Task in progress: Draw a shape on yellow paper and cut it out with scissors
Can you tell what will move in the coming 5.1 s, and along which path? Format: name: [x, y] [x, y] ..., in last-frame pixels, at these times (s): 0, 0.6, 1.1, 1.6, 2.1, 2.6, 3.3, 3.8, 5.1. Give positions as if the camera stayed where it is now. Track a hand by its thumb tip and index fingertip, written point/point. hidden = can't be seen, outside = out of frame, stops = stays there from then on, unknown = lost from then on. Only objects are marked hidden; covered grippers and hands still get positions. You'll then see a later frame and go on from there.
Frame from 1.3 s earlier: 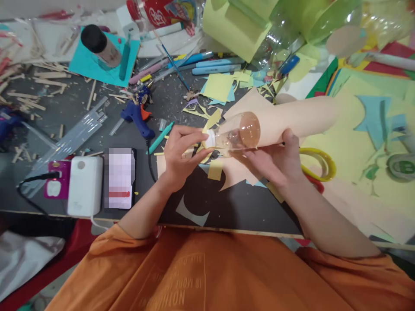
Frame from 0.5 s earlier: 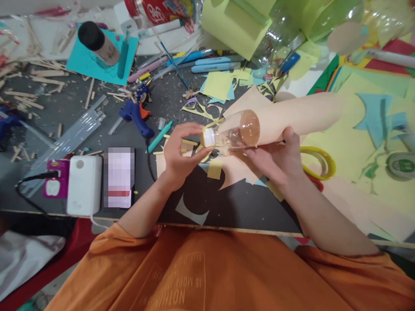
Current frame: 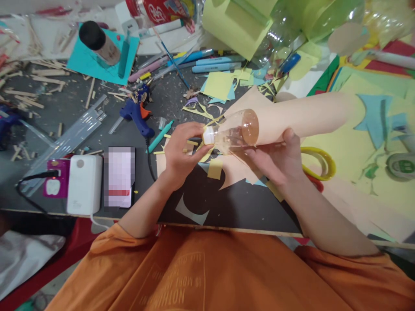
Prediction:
plastic bottle wrapped in peach paper: [279, 121] [278, 121] [282, 120] [282, 121] [308, 114] [290, 102] [273, 91] [279, 90] [279, 90]
yellow paper strip: [203, 136] [203, 137] [203, 137] [202, 137] [207, 129] [202, 134] [186, 127] [188, 131] [224, 150]
black pen: hidden hidden hidden hidden hidden [271, 136] [271, 136] [270, 136] [292, 164]
scissors with red and yellow handles: [307, 164] [307, 164] [307, 164] [307, 164] [307, 164] [307, 164] [307, 164] [307, 164] [297, 156]
left hand: [214, 144]/[206, 134] [213, 145]/[207, 139] [213, 146]/[215, 133] [215, 153]/[198, 115] [207, 139]/[213, 123] [204, 130]/[207, 130] [184, 122]/[186, 127] [184, 120]/[187, 134] [223, 147]/[213, 153]
right hand: [289, 126]/[265, 118] [287, 126]/[266, 120] [286, 126]/[265, 115] [294, 126]/[267, 121] [304, 121]/[282, 123] unknown

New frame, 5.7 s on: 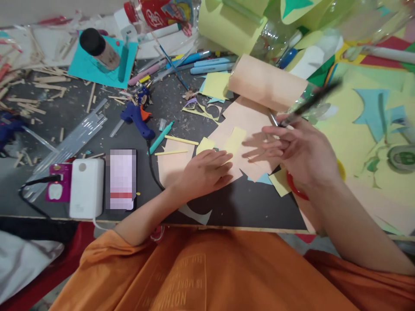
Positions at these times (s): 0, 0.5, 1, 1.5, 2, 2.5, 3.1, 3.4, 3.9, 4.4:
black pen: [308, 105] [271, 139] [286, 123] [269, 144] [264, 144] [269, 143] [266, 144] [274, 143] [278, 142] [286, 139]
left hand: [230, 174]/[231, 168] [235, 178]/[236, 158] stops
right hand: [282, 130]/[279, 124] [252, 120]/[243, 126] [253, 117]/[248, 119] [233, 142]/[236, 143] [231, 146]/[234, 148] [236, 142]/[239, 147] [237, 142]/[240, 146] [242, 140]/[246, 145] [243, 141]/[249, 145] [246, 140]/[252, 144]

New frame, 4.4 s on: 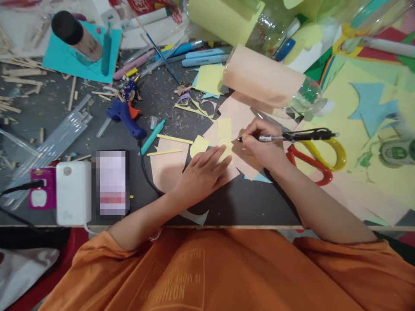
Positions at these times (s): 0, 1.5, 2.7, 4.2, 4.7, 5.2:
black pen: [283, 137] [261, 141] [274, 142] [279, 137] [267, 144] [267, 143]
right hand: [242, 138]/[248, 143] [229, 145]/[232, 149] [238, 146]/[242, 150] [241, 141]/[246, 146] [232, 147]/[237, 151] [234, 146]/[237, 150]

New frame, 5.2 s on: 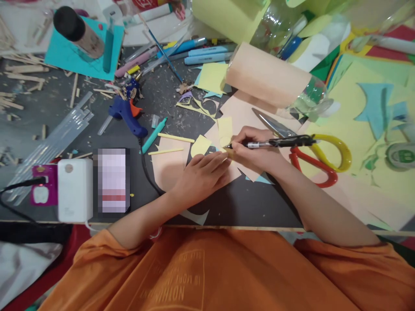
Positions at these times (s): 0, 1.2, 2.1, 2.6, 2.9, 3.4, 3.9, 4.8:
yellow paper strip: [225, 138] [229, 147] [229, 152] [229, 152] [229, 152] [229, 154] stops
black pen: [270, 143] [280, 137] [268, 133] [268, 134] [269, 135] [273, 132] [269, 137] [266, 138]
right hand: [236, 145]/[239, 150] [236, 131]/[242, 135] [230, 137]/[243, 146] [228, 136]/[241, 145] [228, 135]/[240, 143] [231, 129]/[241, 139] [228, 137]/[239, 144] [229, 134]/[238, 142]

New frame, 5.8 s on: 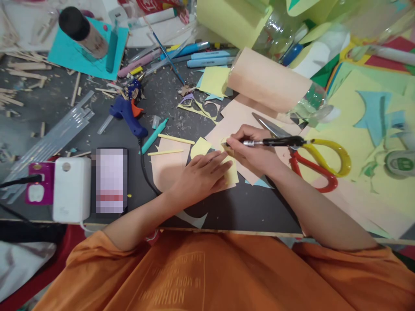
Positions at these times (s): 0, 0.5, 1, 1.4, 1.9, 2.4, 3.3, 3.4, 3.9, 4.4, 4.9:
black pen: [266, 143] [276, 134] [268, 140] [273, 134] [276, 134] [273, 138] [272, 136] stops
right hand: [229, 138]/[239, 147] [234, 129]/[245, 139] [230, 137]/[241, 144] [235, 135]/[245, 144] [237, 136]/[248, 144] [234, 135]/[243, 143] [232, 137]/[242, 146] [233, 138]/[243, 146] [233, 146]/[243, 152] [233, 144]/[244, 151] [233, 140]/[246, 149]

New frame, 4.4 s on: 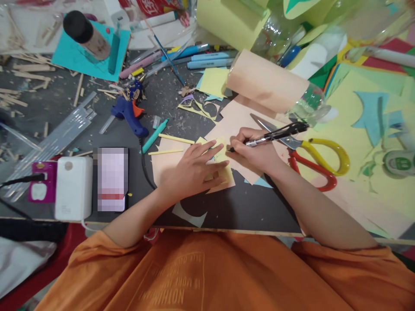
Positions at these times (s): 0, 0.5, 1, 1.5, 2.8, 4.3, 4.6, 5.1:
yellow paper strip: [224, 162] [224, 162] [223, 160] [222, 159] [222, 140] stops
black pen: [268, 136] [269, 136] [270, 135] [281, 129] [268, 140] [266, 139] [267, 139] [263, 140]
left hand: [223, 179]/[227, 165] [223, 178]/[227, 165] [223, 177]/[227, 165] [218, 168]/[219, 166] [219, 174]/[226, 158] [219, 175]/[228, 164] [218, 176]/[223, 164] [219, 178]/[223, 165]
right hand: [232, 144]/[243, 151] [233, 140]/[245, 148] [233, 138]/[245, 146] [238, 123]/[251, 136] [229, 139]/[239, 148] [229, 143]/[240, 150] [229, 143]/[240, 150] [226, 147]/[235, 153]

